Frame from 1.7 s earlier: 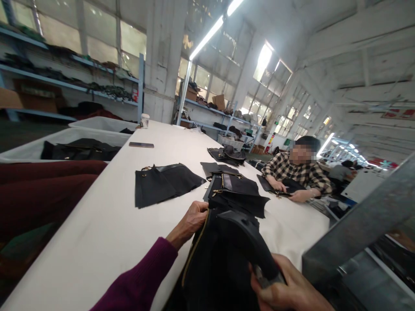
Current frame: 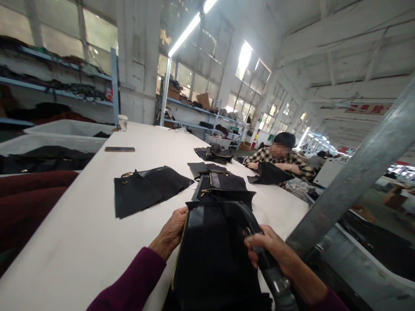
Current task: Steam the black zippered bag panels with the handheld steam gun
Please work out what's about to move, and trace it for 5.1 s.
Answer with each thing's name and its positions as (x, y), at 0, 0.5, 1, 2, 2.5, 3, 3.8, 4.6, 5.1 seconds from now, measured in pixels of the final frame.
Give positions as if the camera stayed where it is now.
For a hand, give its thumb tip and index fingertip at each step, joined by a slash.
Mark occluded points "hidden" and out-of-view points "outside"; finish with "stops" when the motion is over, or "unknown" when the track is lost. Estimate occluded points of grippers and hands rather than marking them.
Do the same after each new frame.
black handheld steam gun: (253, 229) (278, 235) (312, 272) outside outside outside outside outside outside
black zippered bag panel: (214, 255) (203, 248) (196, 248) (181, 247) (174, 254) (172, 252) (177, 249) (179, 252) (187, 270)
left hand: (203, 214)/(202, 210) (191, 208)/(188, 207) unknown
right hand: (248, 243)/(247, 239) (275, 254)/(273, 252) (315, 300)/(308, 303) outside outside unknown

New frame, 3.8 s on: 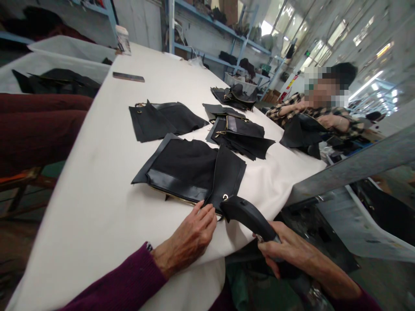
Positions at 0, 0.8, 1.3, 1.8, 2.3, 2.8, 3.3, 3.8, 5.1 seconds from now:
black handheld steam gun: (256, 222) (277, 240) (281, 254) (286, 273) (293, 303) (338, 292) (331, 271) outside outside
black zippered bag panel: (191, 171) (195, 172) (199, 176) (179, 252) (181, 279) (183, 279) (182, 290) outside outside
left hand: (211, 226)/(219, 217) (215, 180)/(220, 184) (222, 144)/(227, 154) (208, 195)/(223, 190) (209, 235)/(216, 225) (209, 251)/(229, 228) (199, 269)/(221, 252) (174, 259)/(196, 226) outside
right hand: (261, 247)/(261, 250) (278, 280)/(274, 277) unknown

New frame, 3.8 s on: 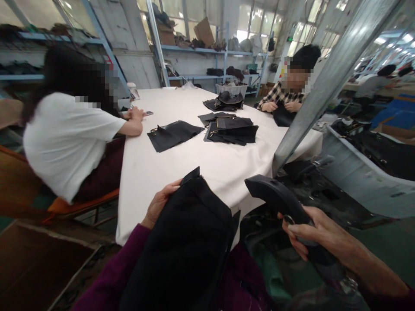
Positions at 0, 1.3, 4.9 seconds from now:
black handheld steam gun: (289, 206) (267, 216) (243, 200)
black zippered bag panel: (188, 246) (206, 249) (163, 123)
black zippered bag panel: (233, 127) (233, 127) (223, 169)
left hand: (183, 188)/(193, 175) (207, 200)/(217, 191) (203, 174)/(200, 179)
right hand: (286, 225)/(280, 222) (276, 238)/(274, 238) (245, 221)/(245, 218)

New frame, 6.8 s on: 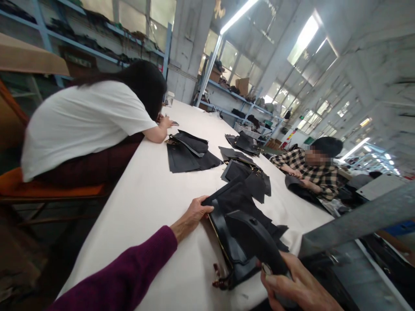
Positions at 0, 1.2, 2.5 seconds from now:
black handheld steam gun: hidden (236, 222) outside
black zippered bag panel: (243, 220) (251, 226) (241, 199)
left hand: (216, 203)/(216, 204) (218, 215)/(218, 214) (231, 235)/(238, 239)

